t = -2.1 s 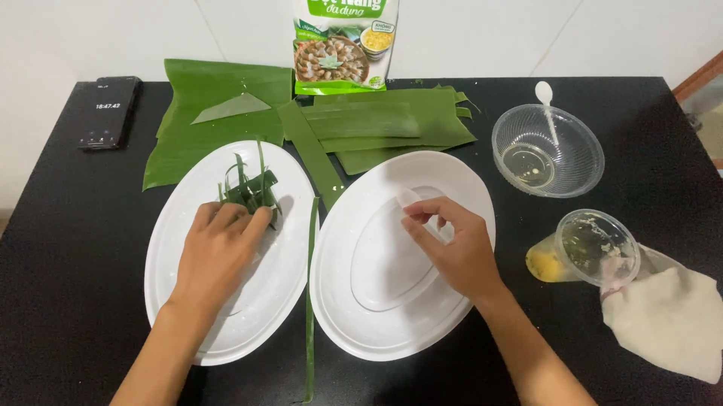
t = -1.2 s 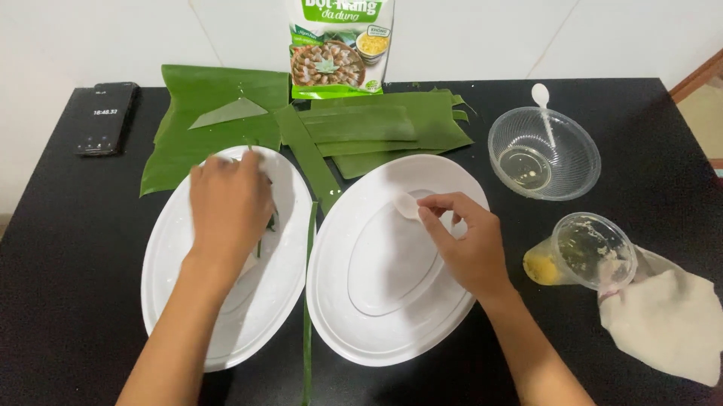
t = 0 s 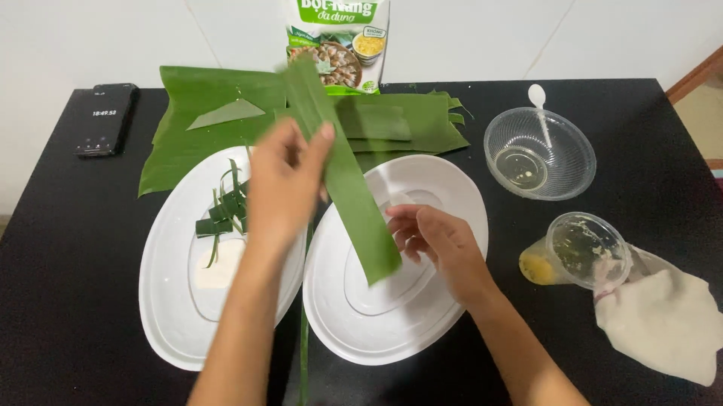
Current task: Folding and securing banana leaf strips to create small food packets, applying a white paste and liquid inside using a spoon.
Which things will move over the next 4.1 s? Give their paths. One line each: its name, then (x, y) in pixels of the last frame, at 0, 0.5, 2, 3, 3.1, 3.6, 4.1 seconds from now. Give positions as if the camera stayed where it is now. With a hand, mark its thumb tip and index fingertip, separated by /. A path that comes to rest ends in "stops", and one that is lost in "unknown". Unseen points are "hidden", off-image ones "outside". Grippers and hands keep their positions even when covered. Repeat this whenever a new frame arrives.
banana leaf strip: (345, 175) (393, 262) (384, 258) (386, 255) (386, 256) (386, 255) (387, 266)
left hand: (331, 132)/(325, 162) (398, 231)/(401, 237) (393, 228)/(383, 206) (389, 233)/(374, 214) (388, 233)/(373, 217) (391, 230)/(389, 226) (400, 240)/(397, 234)
right hand: (424, 208)/(393, 212) (414, 221)/(406, 221) (398, 241)/(400, 207) (400, 238)/(406, 200) (401, 238)/(407, 200) (405, 238)/(407, 204) (407, 229)/(404, 215)

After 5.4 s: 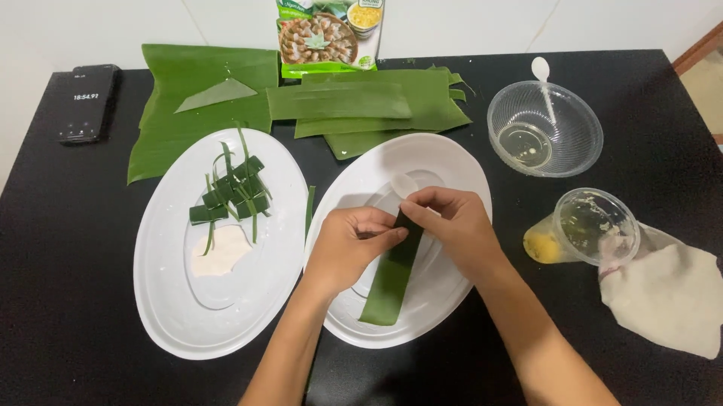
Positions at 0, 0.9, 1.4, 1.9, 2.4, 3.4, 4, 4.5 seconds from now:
banana leaf strip: (394, 263) (387, 230) (392, 211) (385, 232) (387, 235) (386, 242) (394, 232) (397, 236)
left hand: (408, 233)/(404, 228) (396, 218)/(397, 214) (392, 214)/(395, 207) (366, 198)/(386, 198) (392, 222)/(387, 202) (391, 233)/(378, 200) (396, 231)/(378, 204) (398, 235)/(381, 206)
right hand: (405, 206)/(401, 206) (398, 220)/(402, 203) (405, 215)/(406, 201) (404, 209)/(398, 206) (404, 213)/(396, 211) (398, 217)/(395, 213) (404, 205)/(400, 203) (396, 206)/(394, 207)

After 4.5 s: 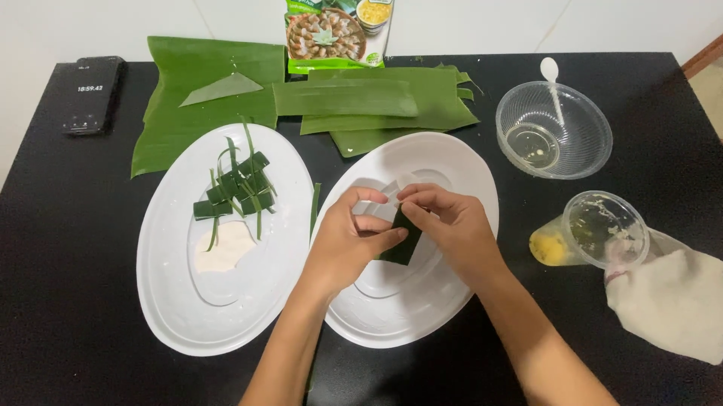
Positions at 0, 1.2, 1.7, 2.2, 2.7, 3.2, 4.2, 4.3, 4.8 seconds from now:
banana leaf strip: (402, 237) (411, 216) (411, 214) (393, 197) (384, 208) (402, 233) (407, 225) (408, 228) (399, 243)
left hand: (404, 235)/(386, 206) (405, 240)/(390, 211) (409, 229)/(407, 219) (395, 207)/(397, 211) (372, 187)/(369, 196) (408, 240)/(405, 204) (403, 216)/(394, 185) (402, 216)/(396, 186) (402, 218)/(402, 204)
right hand: (403, 206)/(400, 207) (425, 189)/(425, 194) (423, 187)/(430, 197) (394, 236)/(392, 212) (402, 220)/(395, 219) (438, 185)/(435, 174) (418, 215)/(421, 176) (419, 218)/(419, 182) (421, 213)/(415, 199)

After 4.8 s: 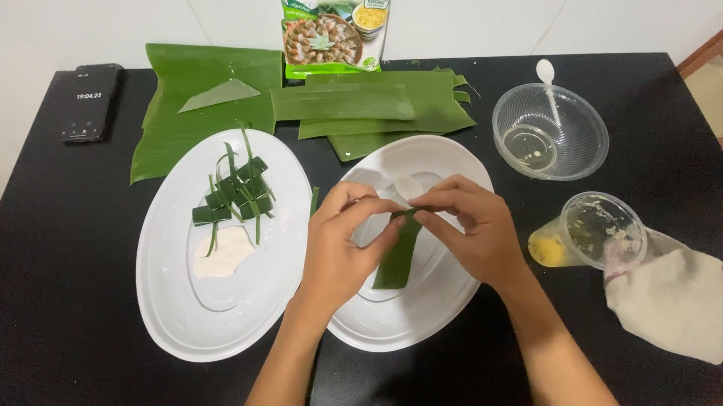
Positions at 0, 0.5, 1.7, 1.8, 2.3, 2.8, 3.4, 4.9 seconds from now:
banana leaf strip: (398, 246) (403, 284) (389, 279) (390, 279) (396, 237) (397, 216) (392, 199) (397, 272)
left hand: (401, 220)/(401, 207) (401, 218)/(405, 220) (390, 221)/(392, 220) (389, 218)/(391, 216) (389, 211)/(355, 192) (399, 223)/(384, 200) (402, 222)/(403, 208) (396, 224)/(396, 220)
right hand: (420, 215)/(414, 202) (420, 223)/(414, 218) (419, 222)/(413, 222) (420, 220)/(414, 219) (406, 227)/(413, 201) (414, 227)/(410, 196) (418, 218)/(411, 205) (406, 222)/(400, 221)

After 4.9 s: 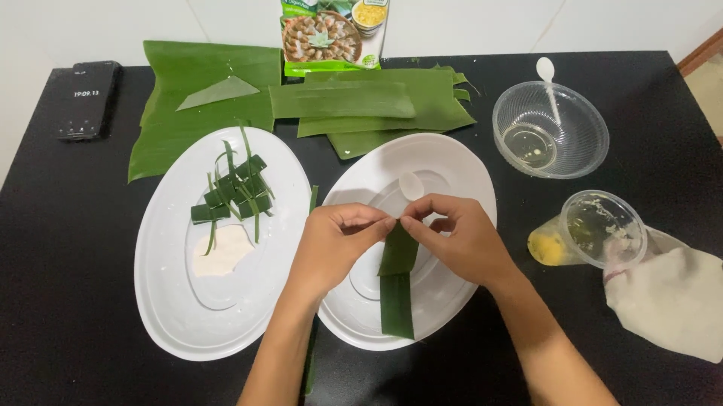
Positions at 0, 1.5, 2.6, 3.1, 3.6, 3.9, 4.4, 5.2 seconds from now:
banana leaf strip: (396, 271) (398, 272) (395, 252) (403, 246) (415, 252) (407, 257) stops
left hand: (395, 222)/(395, 218) (393, 217)/(397, 217) (346, 183)/(366, 203) (409, 241)/(396, 184) (408, 251)/(402, 208) (397, 243)/(402, 243) (402, 236)/(403, 240) (402, 242)/(403, 240)
right hand: (405, 221)/(400, 219) (402, 218)/(398, 217) (410, 224)/(400, 214) (414, 209)/(429, 202) (414, 236)/(401, 233) (414, 243)/(406, 246) (414, 253)/(403, 253) (405, 249)/(403, 250)

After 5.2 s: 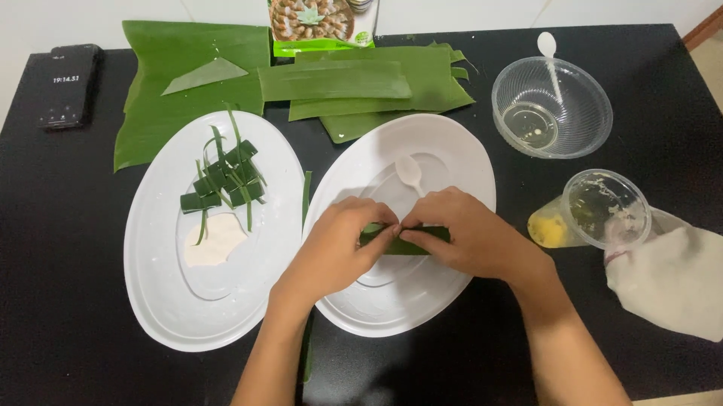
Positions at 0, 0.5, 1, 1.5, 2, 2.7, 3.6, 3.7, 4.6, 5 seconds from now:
left hand: (400, 229)/(400, 227) (398, 222)/(404, 229) (392, 222)/(397, 226) (394, 259)/(393, 260) (393, 248)/(395, 249) (391, 256)/(395, 258) (390, 250)/(395, 252) (391, 257)/(393, 259) stops
right hand: (403, 236)/(400, 238) (403, 234)/(397, 235) (407, 236)/(402, 232) (400, 259)/(398, 258) (402, 251)/(396, 249) (403, 257)/(393, 259) (405, 256)/(396, 254) (403, 263)/(394, 259) (405, 265)/(393, 255) (405, 256)/(392, 250)

